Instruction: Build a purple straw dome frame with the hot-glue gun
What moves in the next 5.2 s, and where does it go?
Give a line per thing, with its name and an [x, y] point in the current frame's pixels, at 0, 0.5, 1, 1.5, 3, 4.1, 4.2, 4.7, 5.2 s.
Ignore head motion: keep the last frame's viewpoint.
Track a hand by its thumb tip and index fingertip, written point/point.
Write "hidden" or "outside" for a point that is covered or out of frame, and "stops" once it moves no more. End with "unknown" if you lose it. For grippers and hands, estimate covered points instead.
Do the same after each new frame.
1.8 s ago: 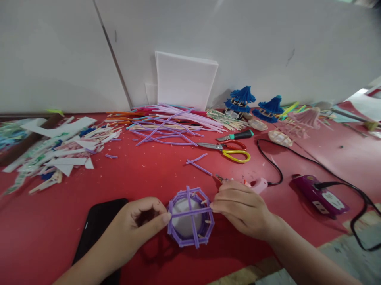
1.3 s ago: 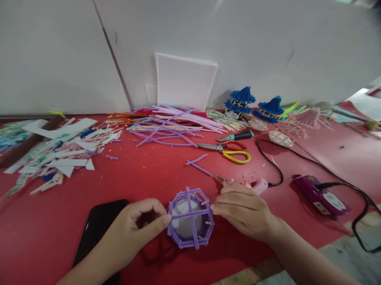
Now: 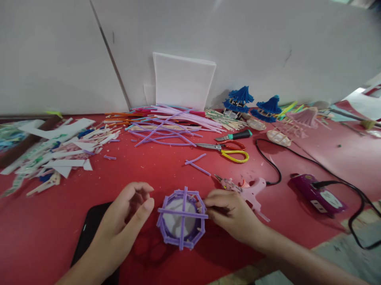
purple straw dome frame: [182, 219] [183, 203] [188, 202] [185, 201] [176, 200] [173, 205] stops
left hand: [151, 199]/[153, 195] [177, 231]/[181, 218] [193, 227]/[193, 207] [188, 220]/[193, 210] [153, 218]/[166, 213] [159, 202]/[151, 203] [158, 203]/[150, 203] [160, 203]/[151, 203] [160, 203]/[147, 203]
right hand: [204, 207]/[198, 217] [195, 222]/[193, 226] [206, 211]/[198, 213] [204, 209]/[197, 214] [186, 182]/[173, 179] [169, 192]/[176, 200] [169, 192]/[175, 199] [169, 194]/[174, 197] [169, 195]/[174, 198]

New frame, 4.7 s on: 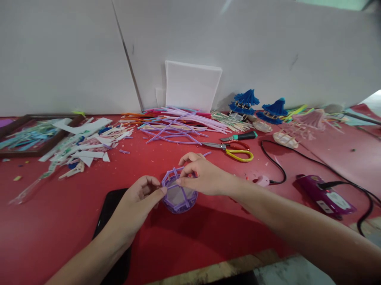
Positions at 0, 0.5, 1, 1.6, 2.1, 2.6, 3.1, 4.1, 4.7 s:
pink hot-glue gun: [260, 181] [260, 181] [260, 181] [260, 181] [247, 189] [254, 161] [240, 182] [233, 185] [233, 184]
left hand: [169, 188]/[160, 189] [168, 188]/[157, 188] [167, 188]/[158, 187] [163, 179]/[161, 176] [194, 196]/[183, 159] [184, 184]/[189, 175] [184, 182]/[187, 184] stops
right hand: [176, 183]/[181, 186] [176, 184]/[180, 187] [177, 179]/[181, 178] [217, 156]/[218, 162] [263, 187]/[243, 174] [244, 168]/[236, 159] [234, 186]/[226, 181] [231, 187]/[226, 185] [231, 186]/[229, 186]

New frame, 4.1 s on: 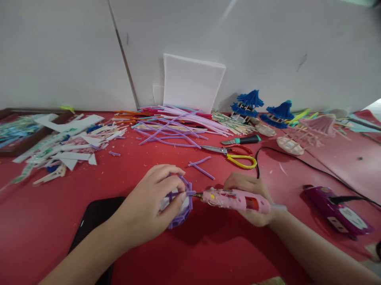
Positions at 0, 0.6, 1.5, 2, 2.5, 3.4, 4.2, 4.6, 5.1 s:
purple straw dome frame: [180, 203] [179, 203] [180, 203] [175, 203] [172, 203] [171, 202] [171, 203] [171, 203] [171, 200]
pink hot-glue gun: [237, 200] [237, 200] [234, 200] [245, 191] [254, 189] stops
left hand: [182, 192]/[183, 198] [181, 194]/[183, 195] [182, 193]/[183, 198] [177, 193]/[182, 175] [167, 202]/[162, 168] [163, 189]/[164, 177] [165, 190]/[163, 177] [165, 190]/[163, 177] [162, 185]/[159, 175]
right hand: [233, 202]/[228, 199] [233, 200]/[232, 200] [233, 199]/[227, 197] [258, 193]/[239, 178] [220, 176]/[219, 183] [190, 197]/[199, 207] [192, 197]/[199, 204] [192, 197]/[199, 204] [198, 194]/[215, 209]

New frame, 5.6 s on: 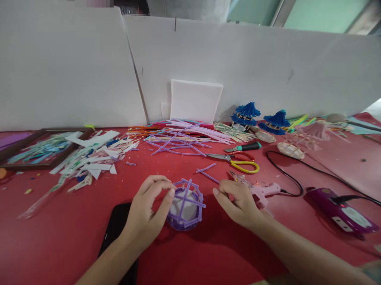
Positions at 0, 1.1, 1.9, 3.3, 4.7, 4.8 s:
purple straw dome frame: [185, 206] [186, 205] [184, 206] [187, 219] [195, 212] [194, 212]
short purple straw: [210, 177] [210, 177] [204, 182] [204, 172] [193, 204] [193, 203]
left hand: [171, 190]/[175, 191] [175, 206]/[184, 200] [169, 194]/[173, 179] [171, 187]/[174, 185] [177, 194]/[175, 193] [178, 193]/[174, 190]
right hand: [217, 189]/[233, 203] [212, 187]/[205, 185] [217, 182]/[213, 189] [217, 181]/[209, 174] [214, 208]/[216, 214] [213, 208]/[215, 214]

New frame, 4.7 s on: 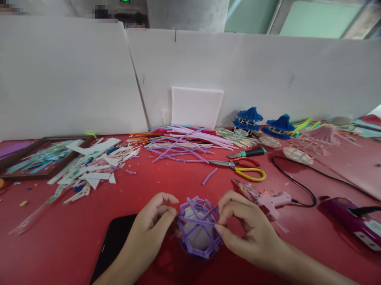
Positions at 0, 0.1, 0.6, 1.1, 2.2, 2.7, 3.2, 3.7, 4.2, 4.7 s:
pink hot-glue gun: [267, 200] [267, 200] [267, 200] [267, 200] [267, 200] [260, 204] [252, 208] [240, 214] stops
short purple straw: [198, 221] [197, 220] [199, 218] [204, 221] [198, 221] [194, 216] [172, 188] [168, 183] stops
left hand: [179, 206]/[177, 204] [180, 205]/[176, 201] [182, 207]/[177, 200] [183, 208]/[179, 202] [177, 204]/[176, 199] [172, 200]/[169, 194] [159, 189]/[156, 187] [154, 189]/[154, 186] stops
right hand: [220, 223]/[223, 230] [220, 223]/[222, 230] [219, 222]/[222, 229] [227, 213]/[237, 230] [269, 186]/[257, 181] unknown

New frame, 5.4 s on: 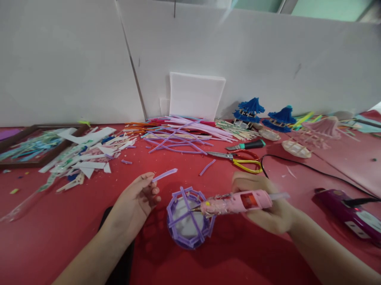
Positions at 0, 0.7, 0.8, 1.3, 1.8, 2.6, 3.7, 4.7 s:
purple straw dome frame: [190, 219] [190, 219] [190, 219] [190, 219] [190, 219] [190, 219] [190, 219] [199, 223]
pink hot-glue gun: [238, 203] [276, 235] [276, 235] [256, 206] [269, 206] stops
short purple straw: [165, 174] [166, 175] [166, 174] [193, 206] [197, 212] [202, 214] [198, 217] [199, 218]
left hand: [150, 181]/[150, 177] [152, 180]/[152, 178] [152, 180]/[153, 178] [174, 190]/[171, 189] [174, 198]/[173, 197] [181, 205]/[173, 207] [180, 208]/[152, 207] [180, 208]/[164, 201]
right hand: [241, 205]/[251, 210] [273, 244]/[259, 229] [274, 243]/[260, 228] [273, 208]/[257, 192] [216, 227]/[216, 223] [228, 215]/[231, 227] [223, 216]/[226, 231] [219, 216]/[227, 233]

